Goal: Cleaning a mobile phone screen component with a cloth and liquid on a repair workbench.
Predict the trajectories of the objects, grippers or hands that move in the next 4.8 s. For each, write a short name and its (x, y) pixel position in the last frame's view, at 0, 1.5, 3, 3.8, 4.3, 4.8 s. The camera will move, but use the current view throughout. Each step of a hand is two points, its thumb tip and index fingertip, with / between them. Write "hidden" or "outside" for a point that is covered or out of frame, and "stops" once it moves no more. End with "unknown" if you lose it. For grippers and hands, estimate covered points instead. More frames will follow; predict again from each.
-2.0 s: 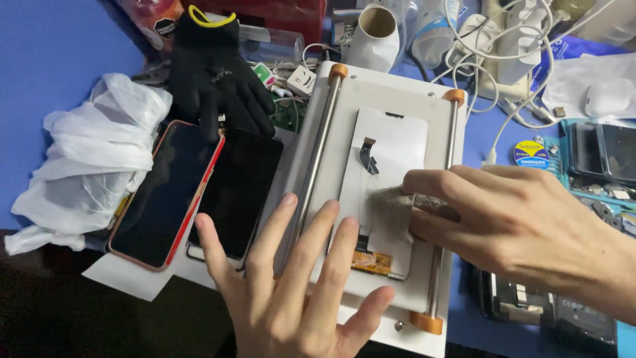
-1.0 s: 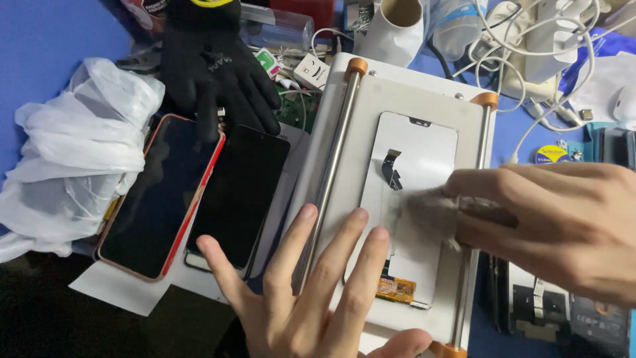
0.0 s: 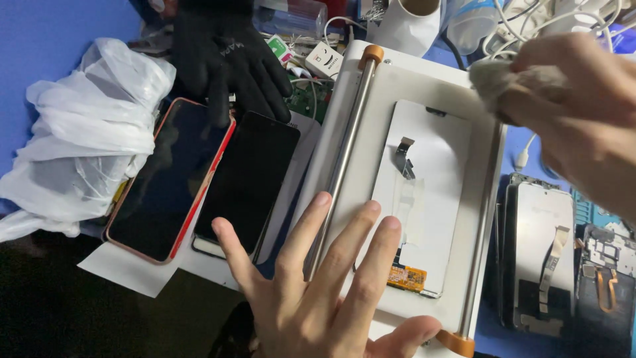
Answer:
grey cleaning cloth: (512, 85) (430, 94) (434, 87) (464, 87) (457, 80) (449, 85)
left hand: (443, 319)/(396, 227) (439, 312)/(392, 224) (517, 277)/(450, 157) (532, 285)/(436, 170) (532, 289)/(435, 170) (528, 286)/(436, 162)
right hand: (505, 108)/(509, 89) (452, 103)/(425, 104) (418, 107)/(438, 117) (444, 109)/(447, 107) (435, 105)/(439, 109) (433, 105)/(454, 114)

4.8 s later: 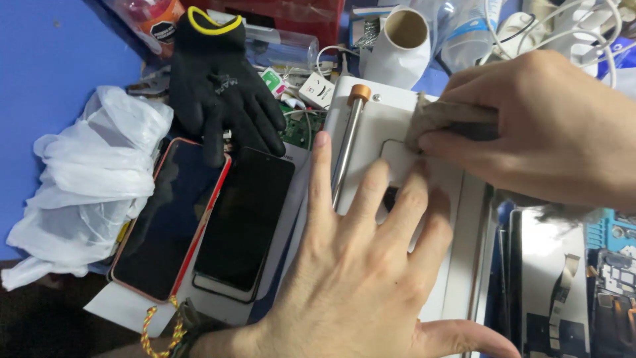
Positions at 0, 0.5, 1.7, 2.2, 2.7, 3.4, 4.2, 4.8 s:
grey cleaning cloth: (440, 117) (427, 106) (482, 126) (493, 130) (498, 148) (487, 188) (487, 247) (480, 265)
left hand: outside/(425, 206) outside/(423, 225) (501, 290)/(443, 159) (492, 267)/(439, 162) (499, 290)/(445, 168) (448, 219)/(440, 197) (444, 206)/(474, 132) (433, 205)/(405, 179)
right hand: (425, 139)/(448, 146) (403, 132)/(465, 144) (465, 146)/(497, 156) (477, 147)/(502, 156) (472, 174)/(528, 171) (491, 193)/(478, 194) (472, 264)/(469, 267) (470, 285)/(461, 277)

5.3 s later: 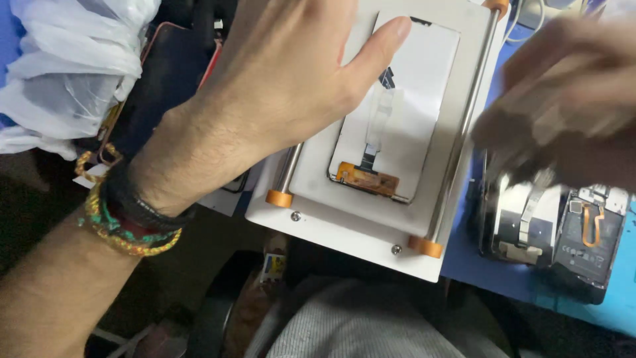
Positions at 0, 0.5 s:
grey cleaning cloth: (512, 119) (496, 146)
right hand: (529, 167)/(506, 140) (507, 151)/(492, 146)

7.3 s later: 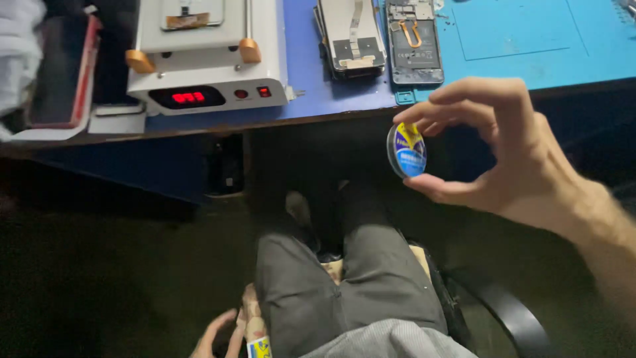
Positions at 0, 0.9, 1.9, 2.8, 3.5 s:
round yellow and blue wire spool: (406, 150) (326, 195) (347, 235) (369, 223) (517, 38)
right hand: (412, 186)/(433, 102) (381, 242)/(430, 172) (408, 193)/(406, 199) (390, 224)/(378, 173) (530, 30)/(526, 27)

